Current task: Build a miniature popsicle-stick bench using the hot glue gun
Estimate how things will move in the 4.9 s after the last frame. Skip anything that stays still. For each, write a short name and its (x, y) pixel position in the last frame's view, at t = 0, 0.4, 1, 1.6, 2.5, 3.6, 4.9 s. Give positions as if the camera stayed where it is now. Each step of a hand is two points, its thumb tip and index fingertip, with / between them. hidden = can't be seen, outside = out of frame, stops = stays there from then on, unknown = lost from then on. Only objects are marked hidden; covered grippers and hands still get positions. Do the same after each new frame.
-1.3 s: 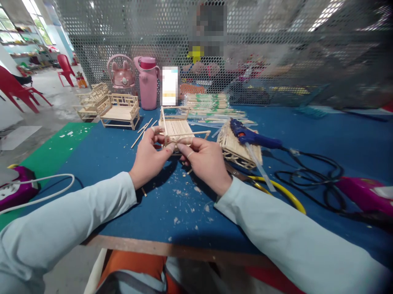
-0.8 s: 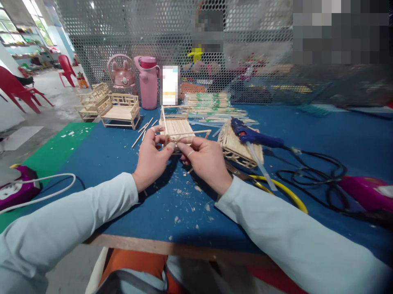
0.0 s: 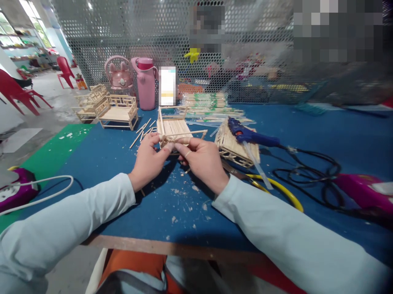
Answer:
miniature stick bench under construction: (174, 131) (174, 130) (174, 130) (174, 131) (175, 128) (175, 133) (218, 94)
left hand: (169, 144)/(173, 138) (169, 144)/(174, 141) (170, 144)/(174, 142) (158, 155)/(166, 141) (160, 141)/(157, 131) (147, 146)/(150, 137) (175, 145)/(175, 145)
right hand: (175, 144)/(170, 142) (174, 144)/(170, 143) (180, 144)/(175, 138) (178, 144)/(172, 142) (199, 134)/(197, 132) (191, 147)/(192, 146) (231, 116)/(228, 115)

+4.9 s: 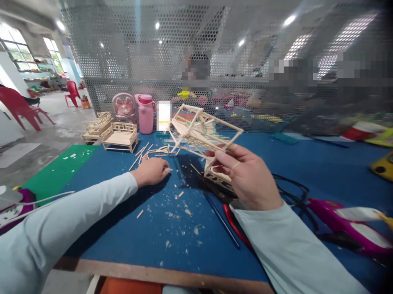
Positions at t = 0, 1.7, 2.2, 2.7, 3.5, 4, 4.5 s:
miniature stick bench under construction: (201, 133) (194, 141) (189, 143) (185, 147) (183, 145) (171, 158) (171, 158)
bunch of loose cut sticks: (152, 152) (148, 150) (143, 151) (139, 153) (141, 150) (145, 151) (139, 153)
left hand: (170, 168)/(170, 168) (155, 161)/(155, 159) unknown
right hand: (212, 151)/(211, 149) (202, 156)/(200, 151) (198, 158)/(196, 154) (195, 160)/(193, 156) (194, 160)/(193, 159) (182, 170)/(181, 169) (186, 174)/(182, 161)

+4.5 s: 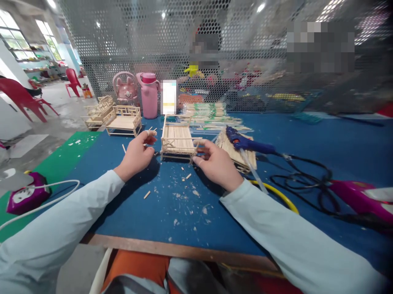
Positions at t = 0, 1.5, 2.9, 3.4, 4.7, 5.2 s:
miniature stick bench under construction: (178, 140) (180, 143) (180, 145) (180, 145) (178, 169) (184, 141)
left hand: (150, 149)/(157, 135) (156, 147)/(157, 139) (156, 152)/(158, 143) (153, 146)/(154, 134) (162, 147)/(161, 139) (163, 146)/(164, 138)
right hand: (194, 157)/(190, 143) (200, 135)/(204, 122) (224, 147)/(221, 130) unknown

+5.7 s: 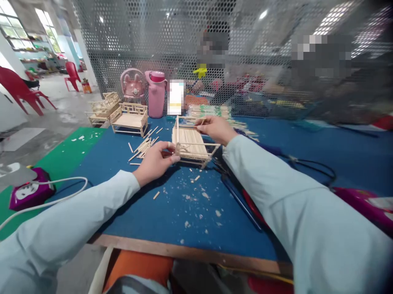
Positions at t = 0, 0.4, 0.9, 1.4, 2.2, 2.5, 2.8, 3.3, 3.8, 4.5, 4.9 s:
bunch of loose cut sticks: (144, 147) (144, 147) (148, 144) (152, 144) stops
short wooden stick piece: (197, 178) (197, 178) (197, 178) (197, 178) (197, 178) (197, 178) (197, 179) (196, 179) (188, 181) (190, 176) (190, 172)
left hand: (178, 157)/(176, 152) (173, 155)/(174, 146) (142, 147)/(143, 146) (149, 162)/(150, 164) (168, 157)/(169, 160) (138, 170)/(139, 167) (140, 161)/(138, 163) (159, 203)/(149, 202) (178, 190)/(159, 188) (186, 171)/(173, 182) (185, 164)/(180, 180)
right hand: (197, 129)/(196, 124) (209, 130)/(203, 112) (205, 155)/(207, 153) (210, 151)/(211, 141) (200, 174)/(193, 169) (198, 172)/(194, 171) (198, 173)/(193, 172) (201, 177)/(197, 180) (193, 181)/(190, 181) (194, 176)/(195, 180) (192, 173)/(188, 177)

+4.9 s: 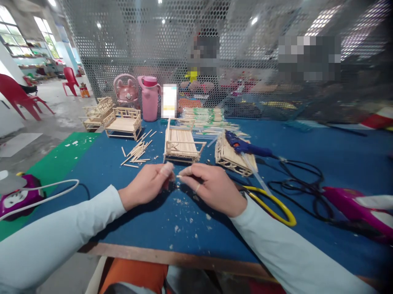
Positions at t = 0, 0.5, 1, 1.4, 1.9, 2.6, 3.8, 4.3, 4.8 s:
miniature stick bench under construction: (182, 145) (182, 145) (182, 145) (182, 145) (182, 145) (180, 151) (181, 153) (180, 146) (182, 145)
short wooden stick piece: hidden (156, 189) (156, 189) (156, 189) (156, 189) (156, 189) (156, 189) (156, 189) (182, 155)
short wooden stick piece: (180, 176) (182, 165) (175, 172) (184, 167) (207, 152) (197, 152) (200, 149) hidden hidden
left hand: (174, 167)/(170, 183) (172, 161)/(167, 166) (185, 174)/(174, 154) (185, 174)/(177, 158) (175, 160)/(175, 152) (193, 152)/(205, 136) (191, 148)/(204, 129) (148, 188)/(150, 193) (181, 158)/(178, 160)
right hand: (181, 177)/(178, 180) (182, 164)/(180, 174) (175, 175)/(169, 171) (183, 167)/(186, 168) (205, 153)/(204, 150) (197, 152)/(195, 154) stops

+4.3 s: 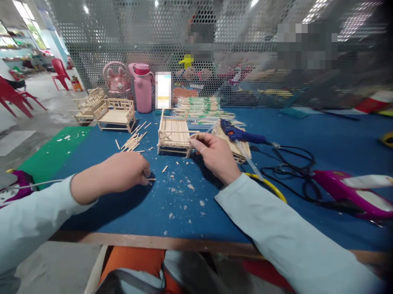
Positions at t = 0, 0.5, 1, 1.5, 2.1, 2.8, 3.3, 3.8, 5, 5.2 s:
short wooden stick piece: (151, 179) (176, 144) (180, 141) hidden hidden hidden hidden hidden (162, 165) (162, 165)
left hand: (143, 178)/(145, 183) (174, 147)/(172, 149) (179, 141)/(176, 142) (180, 141)/(178, 142) (179, 141)/(178, 141) (162, 163)/(161, 167) (159, 164)/(162, 167) (159, 165)/(162, 163) (160, 147)/(160, 147) (152, 152)/(152, 156)
right hand: (190, 140)/(189, 141) (190, 140)/(189, 140) (187, 140)/(186, 141) (187, 140)/(185, 141) (186, 140)/(184, 141) (188, 142)/(186, 141) (185, 141)/(184, 141) (185, 141)/(184, 139) (192, 145)/(193, 134) (187, 146)/(189, 146)

